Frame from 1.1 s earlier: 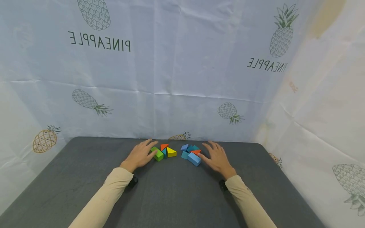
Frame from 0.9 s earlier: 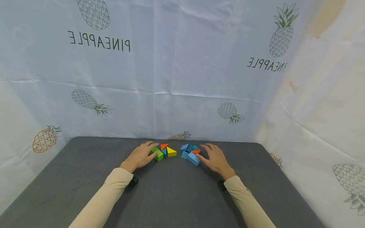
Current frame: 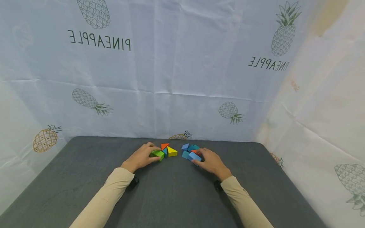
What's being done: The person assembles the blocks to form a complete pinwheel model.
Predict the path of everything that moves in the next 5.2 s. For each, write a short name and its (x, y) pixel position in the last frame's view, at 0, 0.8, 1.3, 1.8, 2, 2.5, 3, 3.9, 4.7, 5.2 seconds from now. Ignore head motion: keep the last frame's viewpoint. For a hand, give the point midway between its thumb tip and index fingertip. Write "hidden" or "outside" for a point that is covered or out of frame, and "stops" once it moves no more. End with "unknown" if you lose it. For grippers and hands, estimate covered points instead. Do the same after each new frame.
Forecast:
green rectangular block: (159, 155) (158, 157) (158, 159) (162, 163) (164, 164) (167, 166) (171, 170) (176, 180) stops
light blue rectangular block: (194, 158) (194, 160) (194, 162) (194, 166) (195, 168) (196, 172) (195, 178) (192, 187) (189, 190) (188, 192)
left hand: (159, 156) (159, 159) (159, 161) (163, 164) (165, 166) (169, 168) (172, 172) (178, 183) (177, 183) (178, 179)
right hand: (194, 159) (194, 162) (193, 165) (194, 169) (194, 170) (195, 175) (194, 181) (190, 191) (188, 193) (189, 196)

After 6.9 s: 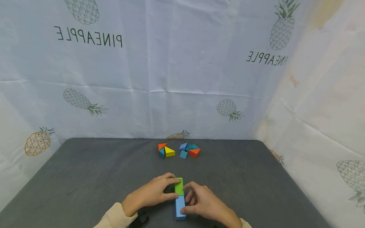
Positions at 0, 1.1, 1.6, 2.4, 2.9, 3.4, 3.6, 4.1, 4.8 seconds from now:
left hand: (179, 191) (180, 200) stops
right hand: (182, 204) (189, 179) (185, 171) (183, 163) (182, 160) (181, 158) (181, 158) (182, 161) (182, 163)

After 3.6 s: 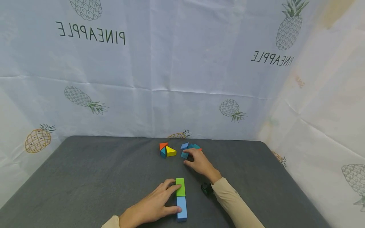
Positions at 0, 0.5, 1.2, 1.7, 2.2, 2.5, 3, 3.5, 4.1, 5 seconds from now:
small teal triangular block: (184, 155) (183, 159) (183, 161) (186, 162) (185, 164) (183, 165) (181, 167) (181, 170) (180, 172) (178, 175)
right hand: (183, 158) (184, 161) (184, 163) (183, 164) (182, 166) (180, 167) (179, 167) (178, 170) (177, 172) (175, 174)

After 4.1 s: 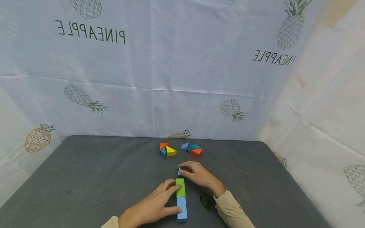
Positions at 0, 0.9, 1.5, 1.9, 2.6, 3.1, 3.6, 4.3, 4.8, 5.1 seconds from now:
right hand: (178, 172) (176, 175) (175, 176) (175, 176) (179, 169) (186, 163) (192, 158) (195, 155) stops

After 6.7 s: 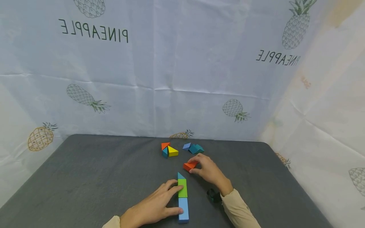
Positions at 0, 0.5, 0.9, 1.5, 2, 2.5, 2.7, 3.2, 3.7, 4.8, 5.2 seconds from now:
orange triangular block: (190, 166) (189, 169) (187, 172) stops
right hand: (189, 170) (187, 173) (186, 176) (184, 176) (184, 176) (184, 175) (184, 173) (186, 167) (189, 161) (192, 151) (192, 150)

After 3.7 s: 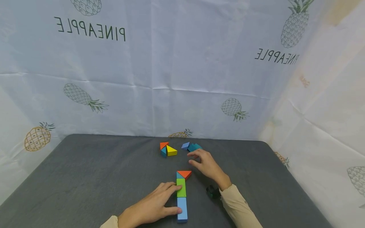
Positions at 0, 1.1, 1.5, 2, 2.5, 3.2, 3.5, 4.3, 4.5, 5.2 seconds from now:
small dark blue block: (191, 148) (191, 149) (191, 148) (192, 148) (191, 148) (191, 148) (191, 148) (190, 150) (189, 152) (187, 159)
right hand: (188, 160) (191, 150) (191, 149) (190, 149) (190, 150) (190, 149) (190, 150) (189, 154) (188, 155) (185, 162)

